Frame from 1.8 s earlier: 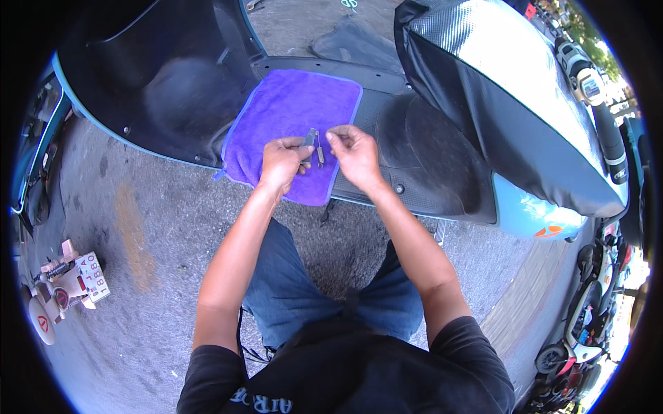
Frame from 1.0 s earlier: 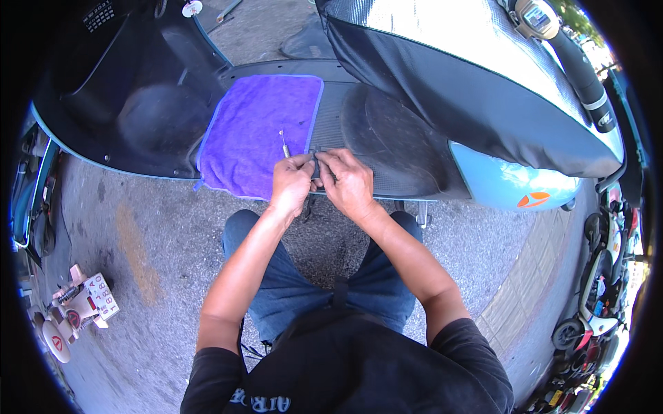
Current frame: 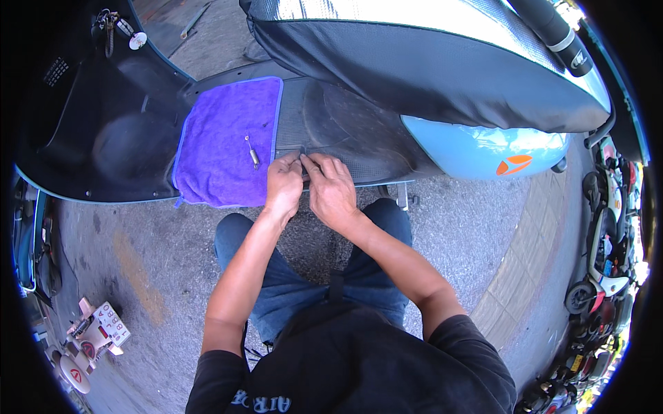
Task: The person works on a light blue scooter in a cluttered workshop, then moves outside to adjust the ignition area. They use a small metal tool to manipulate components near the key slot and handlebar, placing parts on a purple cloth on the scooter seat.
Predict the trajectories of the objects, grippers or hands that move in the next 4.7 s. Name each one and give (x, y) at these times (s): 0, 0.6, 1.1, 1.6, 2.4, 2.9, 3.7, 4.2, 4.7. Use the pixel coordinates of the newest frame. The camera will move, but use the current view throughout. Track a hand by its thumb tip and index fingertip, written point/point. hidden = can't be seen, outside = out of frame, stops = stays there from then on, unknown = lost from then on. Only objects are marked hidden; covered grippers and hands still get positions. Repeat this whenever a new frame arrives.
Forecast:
gray sandpaper scrap: (304, 161) (298, 151) (300, 145) (286, 144) (286, 143) (287, 147) (291, 151) stops
left hand: (300, 160)/(311, 153) (293, 153)/(301, 144) (295, 147)/(300, 136) (280, 148)/(291, 137) (280, 148)/(292, 138) (280, 149)/(288, 139) (282, 152)/(298, 141) (285, 156)/(294, 145) (287, 161)/(292, 147)
right hand: (316, 181)/(306, 157) (310, 178)/(303, 153) (309, 174)/(304, 147) (298, 176)/(290, 149) (299, 175)/(289, 149) (302, 174)/(290, 149) (304, 156)/(301, 145) (294, 162)/(296, 158) (295, 164)/(297, 160)

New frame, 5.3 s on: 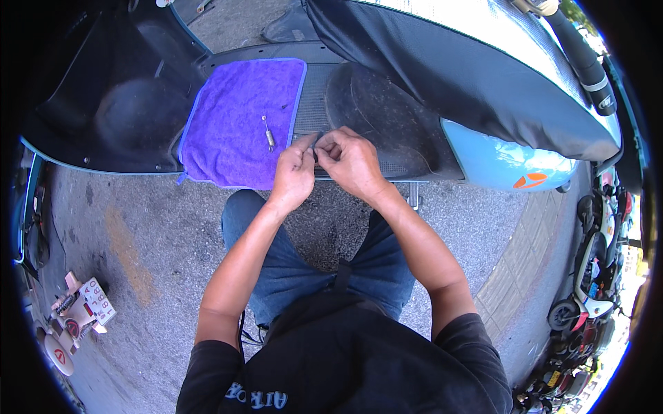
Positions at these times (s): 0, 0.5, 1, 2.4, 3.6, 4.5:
left hand: (309, 150)/(317, 135) (313, 155)/(320, 134) (310, 159)/(319, 136) (306, 159)/(315, 138) (306, 161)/(318, 141) (301, 164)/(314, 143)

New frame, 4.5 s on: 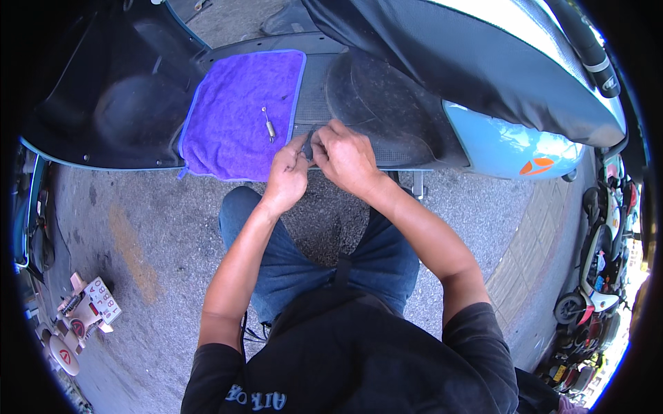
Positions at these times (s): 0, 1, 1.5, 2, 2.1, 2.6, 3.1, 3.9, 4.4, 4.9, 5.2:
gray sandpaper scrap: (308, 146) (292, 137) (300, 142) (300, 152) (301, 155) (296, 155) (247, 121) stops
tiny metal contact piece: hidden (339, 159) (340, 164) hidden hidden hidden (295, 127) (292, 104) hidden hidden hidden
left hand: (303, 154)/(315, 133) (295, 142)/(309, 134) (299, 143)/(314, 136) (301, 168)/(313, 144) (300, 168)/(313, 144) (296, 167)/(309, 144) (249, 129)/(257, 123) stops
right hand: (314, 149)/(319, 146) (346, 157)/(335, 158) (341, 160)/(332, 162) (310, 160)/(315, 157) (310, 159)/(315, 156) (304, 159)/(308, 155) (300, 131)/(304, 128) (291, 105)/(291, 101) (274, 120)/(282, 110) (277, 110)/(277, 103) (272, 108)/(272, 104)

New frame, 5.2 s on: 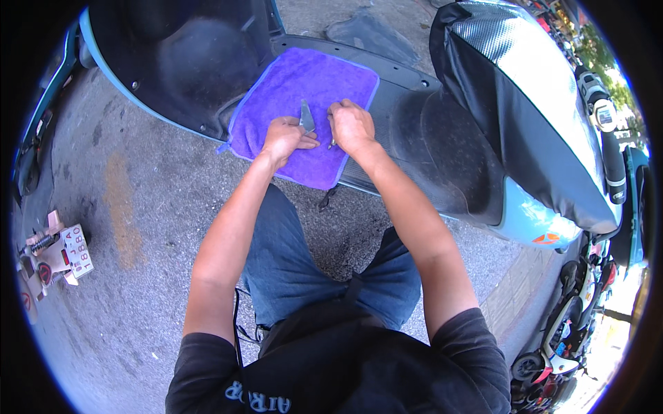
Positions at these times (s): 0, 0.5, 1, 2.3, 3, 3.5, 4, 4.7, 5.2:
left hand: (303, 128)/(307, 126) (304, 137)/(296, 128) (306, 150)/(306, 133) stops
right hand: (332, 116)/(333, 112) (313, 122)/(310, 116) (311, 121)/(312, 120) (311, 122)/(313, 121) (310, 121)/(312, 117) (309, 122)/(308, 118) (311, 124)/(312, 120) (308, 119)/(311, 118) (309, 117)/(311, 116)

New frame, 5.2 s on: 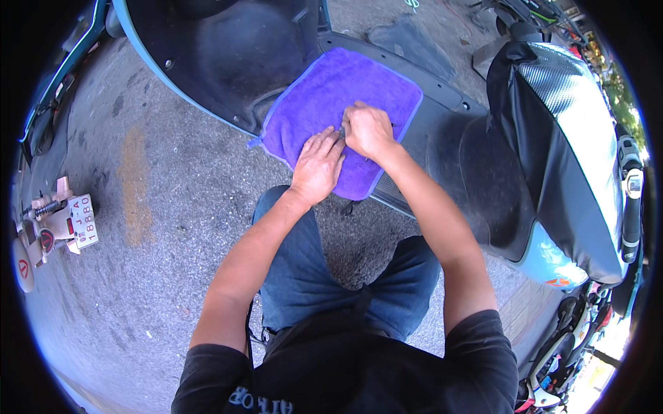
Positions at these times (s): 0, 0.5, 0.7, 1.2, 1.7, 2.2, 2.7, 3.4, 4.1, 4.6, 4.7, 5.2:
tiny metal contact piece: hidden hidden hidden (395, 147) (380, 171) (394, 120) (397, 119) (406, 148) (416, 206) (422, 212) stops
small black plastic piece: (392, 124) (392, 124) (392, 124) (392, 124) (392, 124) (392, 124) hidden hidden (410, 200) (416, 206) stops
left hand: (341, 157)/(342, 140) (341, 157)/(343, 140) (341, 157)/(342, 140) (341, 137)/(340, 129) (377, 175)/(383, 165) (361, 129)/(363, 128) (378, 128)/(377, 126) (388, 116)/(389, 115) (411, 200)/(412, 199) (422, 205)/(419, 206) stops
right hand: (347, 123)/(349, 121) (349, 126)/(350, 123) (348, 126)/(349, 122) (400, 141)/(401, 143) (387, 165)/(377, 166) (397, 124)/(395, 119) (398, 121)/(398, 120) (406, 150)/(405, 147) (422, 211)/(418, 200) (428, 215)/(423, 204) stops

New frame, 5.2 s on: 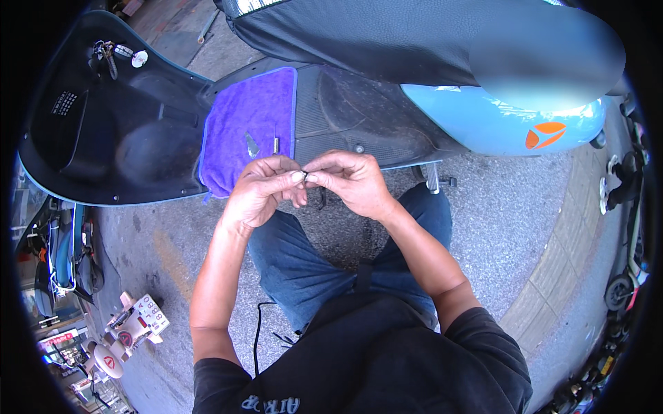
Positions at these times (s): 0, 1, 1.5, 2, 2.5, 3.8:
tiny metal contact piece: (306, 176) (306, 190) (273, 265) hidden hidden hidden
small black plastic piece: (305, 174) (306, 188) (274, 260) hidden hidden hidden
left hand: (297, 171)/(303, 172) (304, 190)/(308, 191) (255, 262)/(272, 261) (44, 204)/(59, 183) (47, 172)/(50, 121) unknown
right hand: (312, 176)/(304, 168) (314, 193)/(310, 187) (281, 265)/(277, 255) (64, 364)/(83, 339) unknown

